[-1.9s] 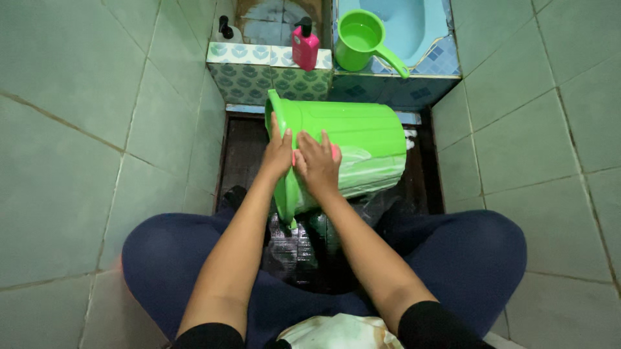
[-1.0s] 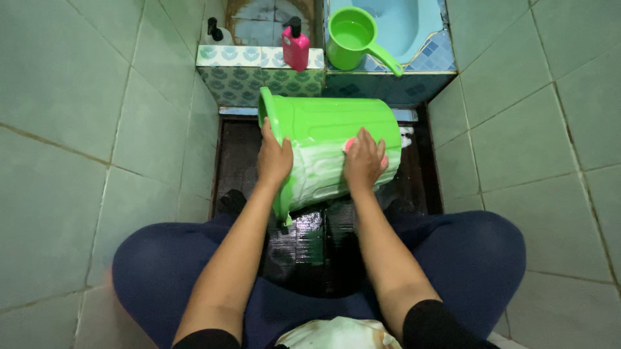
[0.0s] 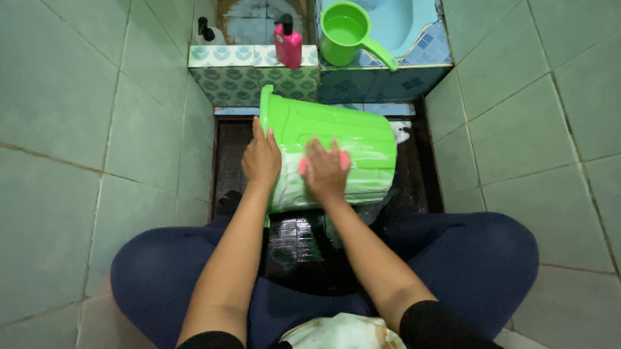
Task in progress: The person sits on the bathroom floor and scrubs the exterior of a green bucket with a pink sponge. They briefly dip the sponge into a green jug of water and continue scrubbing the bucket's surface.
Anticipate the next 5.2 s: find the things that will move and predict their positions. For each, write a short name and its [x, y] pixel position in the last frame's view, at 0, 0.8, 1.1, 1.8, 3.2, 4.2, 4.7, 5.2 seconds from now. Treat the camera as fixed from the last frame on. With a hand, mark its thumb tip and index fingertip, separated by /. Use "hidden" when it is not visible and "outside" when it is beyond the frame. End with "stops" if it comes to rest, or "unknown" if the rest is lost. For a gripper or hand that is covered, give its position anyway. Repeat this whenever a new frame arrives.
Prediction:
pink sponge: [325, 163] [394, 154] [333, 159] [352, 159] [404, 159] [372, 170] [341, 178] [351, 169]
right hand: [310, 162]/[311, 145] [385, 139]/[396, 125] [308, 165]/[322, 138] [329, 158]/[345, 135] [388, 148]/[407, 138] [347, 163]/[369, 141] [318, 181]/[329, 155] [328, 166]/[349, 141]

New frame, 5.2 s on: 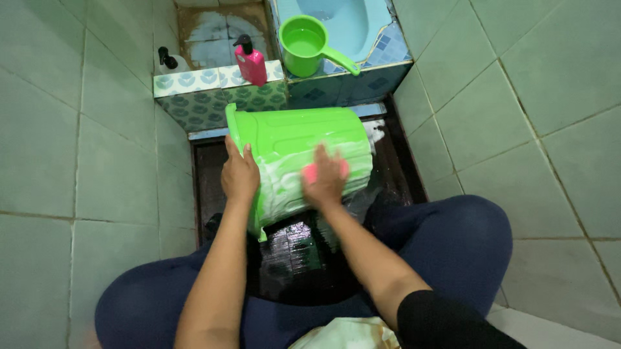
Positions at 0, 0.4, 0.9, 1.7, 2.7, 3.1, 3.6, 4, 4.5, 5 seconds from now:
green bucket: [300, 163] [296, 159] [298, 156] [298, 145] [294, 147] stops
pink sponge: [326, 172] [354, 162] [338, 153] [297, 152] [287, 151] [312, 140] [310, 137] [306, 134] [283, 145] [295, 141]
left hand: [248, 147]/[226, 135] [249, 146]/[224, 135] [251, 147]/[231, 138] [243, 139]/[245, 137] [237, 140]/[244, 135] [236, 140]/[243, 137] [236, 141]/[237, 138] [236, 140]/[233, 134] [239, 141]/[222, 126] [236, 141]/[221, 125]
right hand: [304, 172]/[320, 145] [341, 145]/[359, 132] [319, 143]/[335, 125] [280, 151]/[288, 128] [271, 145]/[274, 131] [294, 129]/[298, 118] [291, 128]/[295, 117] [288, 130]/[290, 113] [264, 147]/[263, 131] [280, 140]/[279, 123]

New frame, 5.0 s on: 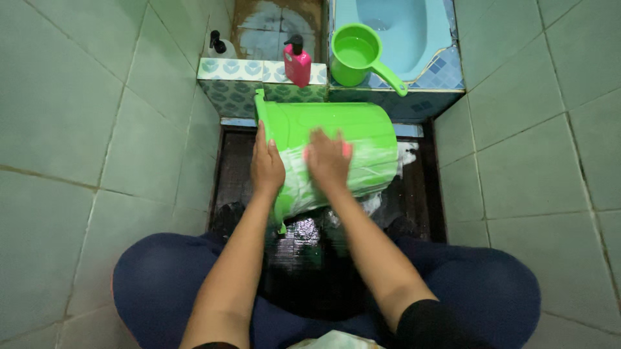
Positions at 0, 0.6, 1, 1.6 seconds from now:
pink sponge: [328, 152] [345, 149] [398, 142] [366, 142]
right hand: [314, 148]/[317, 131] [329, 142]/[334, 125] [385, 130]/[388, 120] [352, 131]/[359, 117]

